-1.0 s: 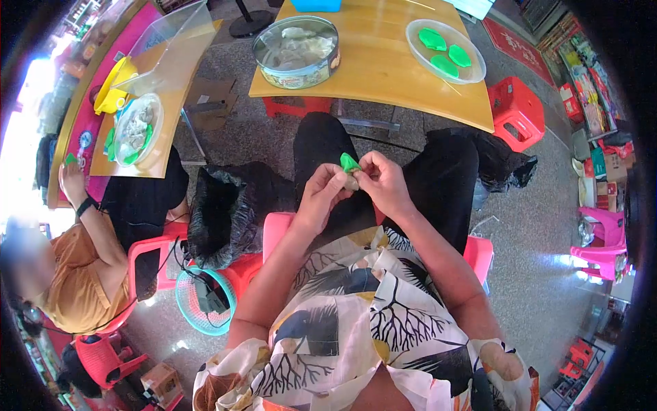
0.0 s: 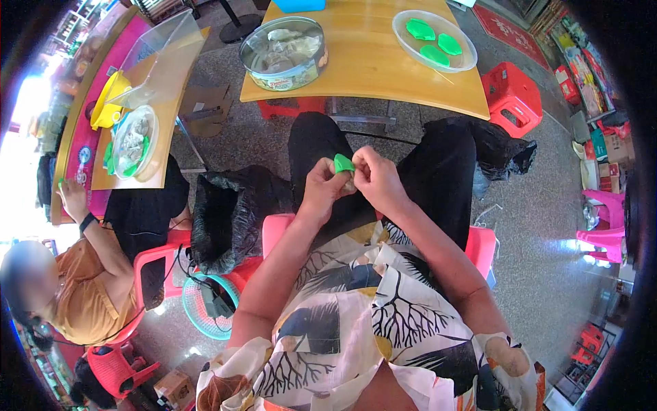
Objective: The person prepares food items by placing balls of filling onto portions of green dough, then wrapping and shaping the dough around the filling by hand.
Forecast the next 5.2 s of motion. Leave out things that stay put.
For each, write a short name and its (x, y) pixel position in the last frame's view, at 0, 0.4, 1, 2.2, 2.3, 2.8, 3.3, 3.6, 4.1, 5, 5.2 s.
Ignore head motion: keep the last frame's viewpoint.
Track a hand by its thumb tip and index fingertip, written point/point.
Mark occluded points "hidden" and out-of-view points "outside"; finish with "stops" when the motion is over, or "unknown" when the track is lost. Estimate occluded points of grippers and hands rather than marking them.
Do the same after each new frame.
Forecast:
green dough with pale filling: (345, 169) (346, 171) (347, 174) (352, 176) (352, 177) (356, 178) (355, 178) (358, 177) (347, 191) (336, 180) (336, 186)
left hand: (347, 172)/(342, 170) (347, 174)/(343, 166) (346, 180)/(341, 170) (346, 184)/(339, 180) (346, 186)/(340, 180) (345, 184)/(345, 177) (345, 180)/(344, 175) (346, 183)/(347, 179) (340, 182)/(337, 181) (335, 185)/(328, 180) (336, 191)/(331, 184)
right hand: (359, 170)/(361, 164) (358, 182)/(357, 176) (356, 177)/(357, 176) (354, 183)/(354, 167) (354, 184)/(354, 168) (354, 181)/(356, 169) (351, 183)/(352, 170) (350, 180)/(356, 172) (355, 185)/(356, 178) (347, 189)/(352, 185) (344, 198)/(347, 191)

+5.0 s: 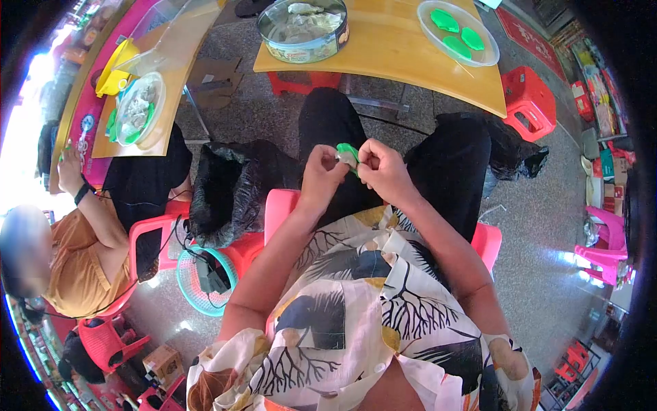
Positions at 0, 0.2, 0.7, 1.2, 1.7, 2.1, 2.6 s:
left hand: (346, 163)/(340, 157) (347, 170)/(342, 162) (349, 171)/(345, 159) (351, 176)/(350, 166) (352, 175)/(346, 162) (351, 176)/(347, 169) (347, 165)/(347, 152)
right hand: (359, 168)/(364, 164) (355, 177)/(359, 169) (356, 168)/(357, 149) (359, 174)/(356, 154) (360, 174)/(354, 155) (354, 167)/(355, 155) (356, 147)/(361, 139)

